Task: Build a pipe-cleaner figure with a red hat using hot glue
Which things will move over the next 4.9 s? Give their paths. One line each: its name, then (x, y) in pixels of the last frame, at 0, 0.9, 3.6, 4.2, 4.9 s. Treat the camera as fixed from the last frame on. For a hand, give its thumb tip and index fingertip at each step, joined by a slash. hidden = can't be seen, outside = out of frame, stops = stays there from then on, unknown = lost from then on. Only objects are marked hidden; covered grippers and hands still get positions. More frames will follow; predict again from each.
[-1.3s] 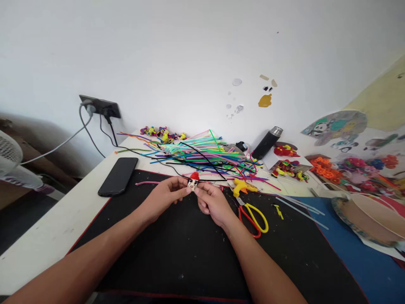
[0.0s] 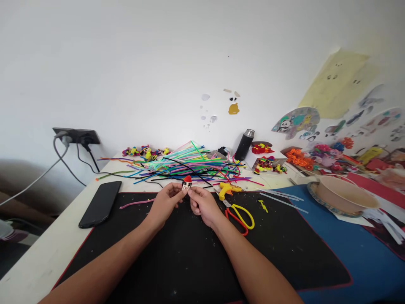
small pipe-cleaner figure with red hat: (187, 183) (186, 185) (177, 187) (177, 186) (183, 186)
left hand: (189, 189)/(184, 189) (188, 191)/(183, 189) (182, 195)/(180, 178) (182, 192)/(178, 177) (181, 192)/(182, 176)
right hand: (187, 190)/(188, 193) (186, 192)/(186, 194) (206, 213)/(194, 235) (182, 186)/(183, 196) (187, 188)/(191, 199)

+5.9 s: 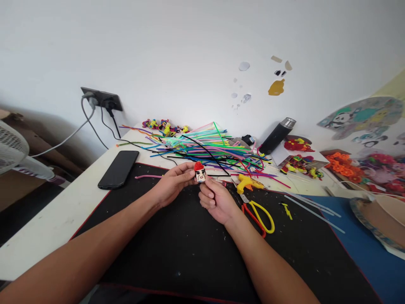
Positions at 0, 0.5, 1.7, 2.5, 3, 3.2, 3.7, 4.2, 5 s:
left hand: (196, 172)/(199, 167) (195, 173)/(199, 167) (196, 172)/(199, 168) (195, 173)/(198, 167) (194, 172)/(197, 167) (194, 174)/(198, 166) (195, 177)/(199, 166) (194, 176)/(199, 166) (202, 186)/(201, 164)

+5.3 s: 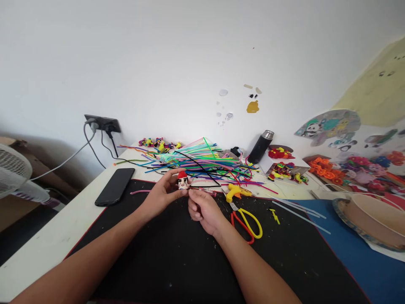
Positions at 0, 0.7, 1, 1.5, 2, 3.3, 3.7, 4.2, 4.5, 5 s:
small pipe-cleaner figure with red hat: (183, 181) (185, 188) (183, 193) (177, 193) (173, 193) stops
left hand: (188, 191)/(186, 172) (188, 197)/(190, 179) (184, 201)/(185, 187) (177, 202)/(180, 189) (173, 177)/(165, 180) (187, 195)/(181, 200) (180, 182)/(177, 187) (194, 205)/(189, 212) (197, 205)/(190, 212) (163, 164)/(152, 177)
right hand: (189, 190)/(188, 198) (198, 183)/(195, 190) (197, 183)/(194, 190) (193, 186)/(190, 194) (192, 187)/(190, 195) (187, 191)/(188, 199) (204, 179)/(193, 184) (218, 174)/(198, 179) (214, 174)/(193, 181) (198, 181)/(187, 191)

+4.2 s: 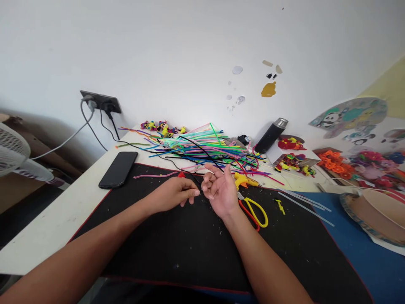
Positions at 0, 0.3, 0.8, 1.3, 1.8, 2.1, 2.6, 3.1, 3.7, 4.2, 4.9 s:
small pipe-cleaner figure with red hat: (182, 176) (182, 176) (182, 176) (182, 176) (182, 176) (182, 176) (182, 176) (182, 180) (182, 180) (183, 178) (190, 175)
left hand: (201, 193)/(196, 199) (205, 193)/(196, 200) (170, 148)/(158, 162) (168, 150)/(165, 154) (161, 144)/(148, 158) (166, 150)/(158, 162) (167, 152)/(154, 164) (183, 186)/(184, 163) (181, 188)/(184, 175) (182, 185)/(185, 174) (189, 184)/(194, 166)
right hand: (228, 162)/(206, 167) (223, 162)/(201, 169) (207, 169)/(193, 178) (208, 169)/(196, 177) (205, 171)/(194, 179) (204, 171)/(194, 180) (200, 172)/(192, 181) stops

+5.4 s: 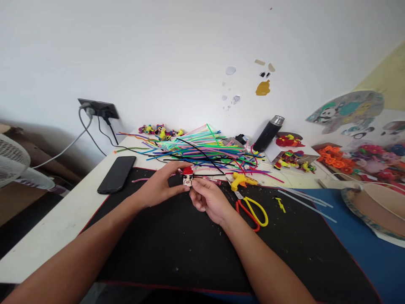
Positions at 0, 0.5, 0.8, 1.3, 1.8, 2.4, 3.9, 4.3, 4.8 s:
right hand: (192, 180)/(190, 187) (191, 181)/(192, 187) (195, 177)/(194, 182) (196, 176)/(197, 183) (197, 176)/(199, 184) stops

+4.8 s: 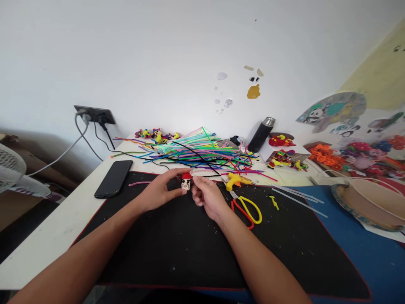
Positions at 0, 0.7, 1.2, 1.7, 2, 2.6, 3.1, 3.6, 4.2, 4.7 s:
small pipe-cleaner figure with red hat: (186, 182) (187, 184) (187, 184) (185, 181) (178, 181) (175, 181) (175, 182) (173, 182) (168, 181) (171, 184)
left hand: (187, 190)/(191, 171) (187, 191)/(193, 174) (187, 192)/(192, 173) (187, 189)/(190, 171) (181, 187)/(185, 172) (177, 188)/(181, 175) (176, 188)/(180, 175) (174, 189)/(179, 177) (170, 186)/(172, 175) (192, 171)/(190, 168)
right hand: (193, 176)/(195, 185) (192, 175)/(195, 185) (194, 174)/(195, 186) (195, 173)/(193, 181) (196, 172)/(192, 180) (193, 174)/(190, 181) (192, 175)/(189, 183) (191, 176)/(188, 184) (187, 179)/(184, 188) (181, 184)/(183, 192)

